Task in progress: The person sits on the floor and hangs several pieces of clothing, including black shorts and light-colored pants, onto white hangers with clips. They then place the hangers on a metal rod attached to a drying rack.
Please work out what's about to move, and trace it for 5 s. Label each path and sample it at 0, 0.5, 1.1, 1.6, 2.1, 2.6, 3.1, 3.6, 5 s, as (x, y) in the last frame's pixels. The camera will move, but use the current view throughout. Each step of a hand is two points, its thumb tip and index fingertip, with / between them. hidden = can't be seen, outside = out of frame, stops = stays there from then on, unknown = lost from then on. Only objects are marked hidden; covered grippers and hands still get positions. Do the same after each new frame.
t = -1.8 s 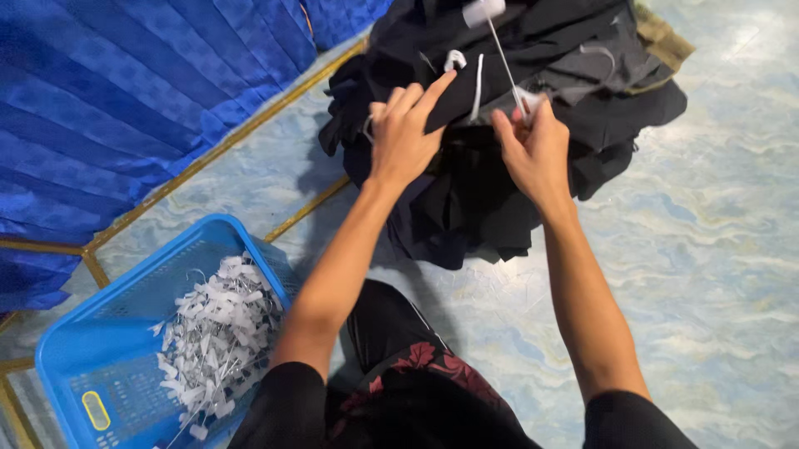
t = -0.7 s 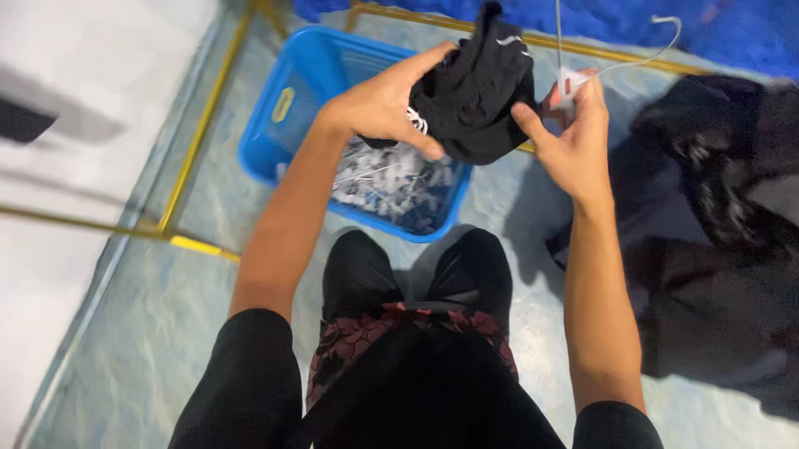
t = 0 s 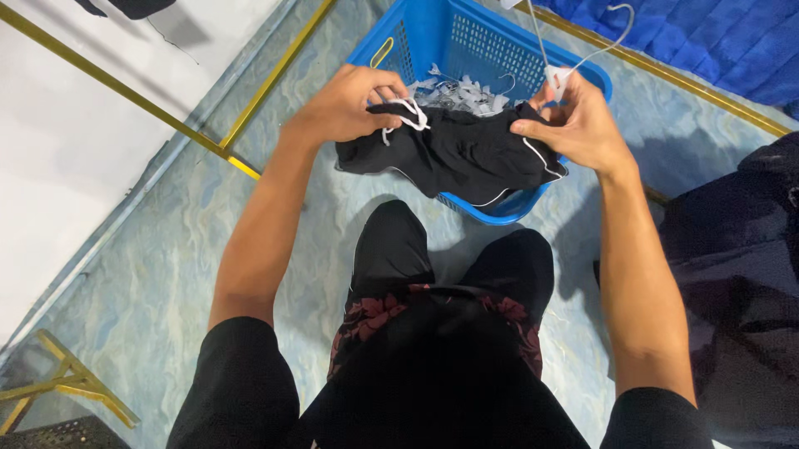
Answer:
black shorts with white drawstring: (452, 152) (444, 128) (447, 127) (454, 144) (466, 153) (445, 132) (445, 132) (433, 120) (452, 124)
white clip hanger with wire hook: (557, 80) (635, 89) (635, 99) (636, 109) (638, 109) (536, 127) (536, 124) (496, 119) (485, 110)
left hand: (398, 127)/(402, 101) (383, 74)/(381, 52) (388, 69)/(390, 64) (414, 102)/(440, 62) (422, 124)/(428, 96) (464, 43)/(467, 64) (477, 73)/(480, 50) (458, 90)/(473, 42) (408, 85)/(417, 62)
right hand: (518, 129)/(546, 101) (574, 106)/(615, 103) (578, 113)/(618, 122) (585, 125)/(619, 125) (591, 130)/(624, 124) (540, 132)/(530, 138) (544, 131)/(565, 138) (500, 65)/(500, 48) (571, 43)/(584, 27)

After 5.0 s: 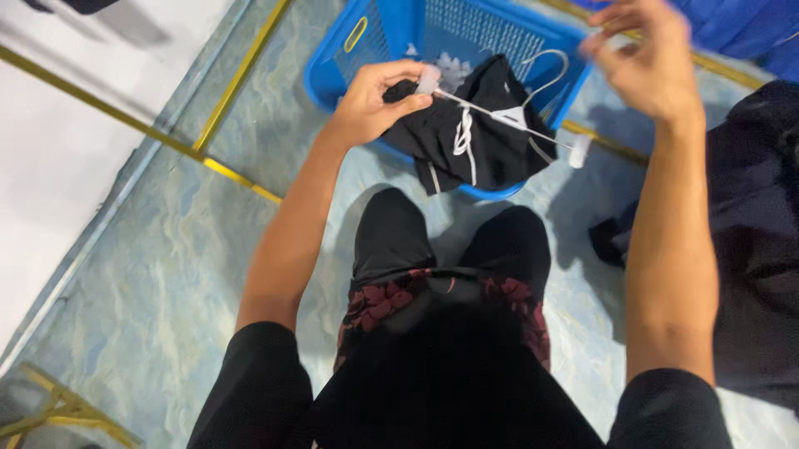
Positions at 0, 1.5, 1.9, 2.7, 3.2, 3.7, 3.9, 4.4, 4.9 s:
black shorts with white drawstring: (474, 135) (595, 73) outside outside outside outside outside outside outside
white clip hanger with wire hook: (509, 118) outside outside outside outside outside outside outside outside
left hand: (426, 104)/(432, 79) outside outside outside outside outside outside unknown
right hand: (586, 36)/(597, 16) (774, 40)/outside outside outside outside outside outside unknown

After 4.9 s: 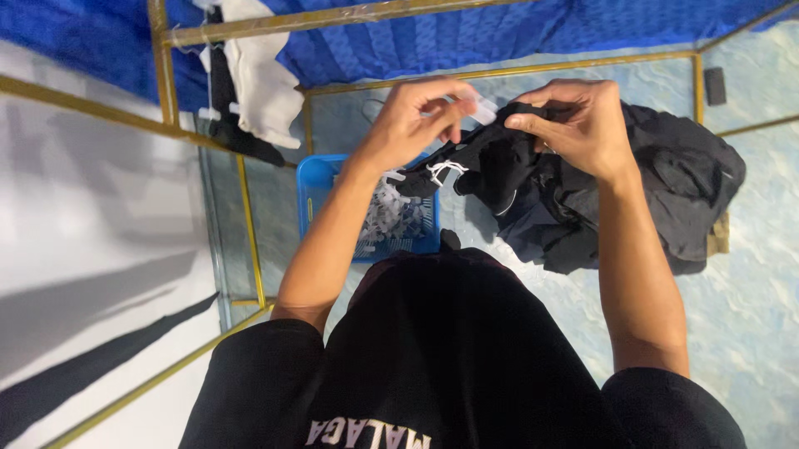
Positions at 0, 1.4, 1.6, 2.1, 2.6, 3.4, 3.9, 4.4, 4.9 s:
black shorts with white drawstring: (481, 162) (332, 153) (322, 146) (309, 160) (303, 104) (255, 29) (269, 26) (262, 15) (262, 15)
white clip hanger with wire hook: (431, 140) (303, 162) (284, 162) (286, 150) (287, 84) (234, 9) outside outside hidden
left hand: (469, 107)/(474, 100) (222, 173)/(212, 158) (234, 178)/(247, 176) (248, 143)/(251, 144) (291, 63)/(272, 45) outside outside (260, 24)/(260, 22) (323, 174)/(324, 173)
right hand: (512, 116)/(517, 101) (303, 87)/(306, 98) (295, 80)/(300, 91) (337, 155)/(317, 133) (316, 157)/(304, 127) (293, 99)/(289, 91) (312, 106)/(310, 102) (329, 109)/(326, 103) (380, 167)/(377, 162)

